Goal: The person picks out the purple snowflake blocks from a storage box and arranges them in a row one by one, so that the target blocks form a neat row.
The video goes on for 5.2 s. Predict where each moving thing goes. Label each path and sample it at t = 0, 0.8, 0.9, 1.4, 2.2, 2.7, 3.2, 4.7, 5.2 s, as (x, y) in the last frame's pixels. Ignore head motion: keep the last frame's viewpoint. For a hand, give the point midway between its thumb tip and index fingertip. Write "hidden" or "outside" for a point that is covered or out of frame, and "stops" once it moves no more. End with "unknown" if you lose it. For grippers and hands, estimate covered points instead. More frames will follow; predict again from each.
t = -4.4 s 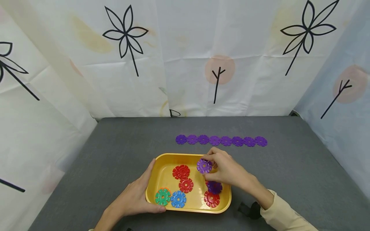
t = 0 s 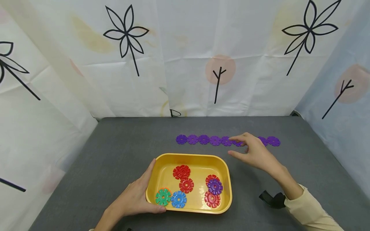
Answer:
purple snowflake block: (215, 187) (215, 187) (215, 187) (209, 185) (205, 182) (206, 178) (205, 176) (270, 135) (288, 140)
left hand: (160, 182) (160, 182) (160, 182) (159, 181) (161, 162) (163, 156) stops
right hand: (228, 148) (199, 182) (199, 185) (200, 188) (201, 188) (201, 183) (201, 181) (266, 136) (286, 140)

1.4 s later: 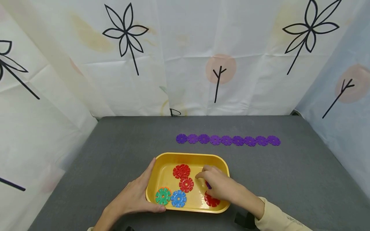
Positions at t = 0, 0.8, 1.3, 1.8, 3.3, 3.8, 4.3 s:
purple snowflake block: (209, 184) (205, 182) (206, 177) (205, 176) (270, 135) (288, 139) hidden
left hand: (159, 180) (161, 161) (163, 155) stops
right hand: (200, 188) (201, 187) (201, 182) (201, 181) (266, 136) (287, 139) unknown

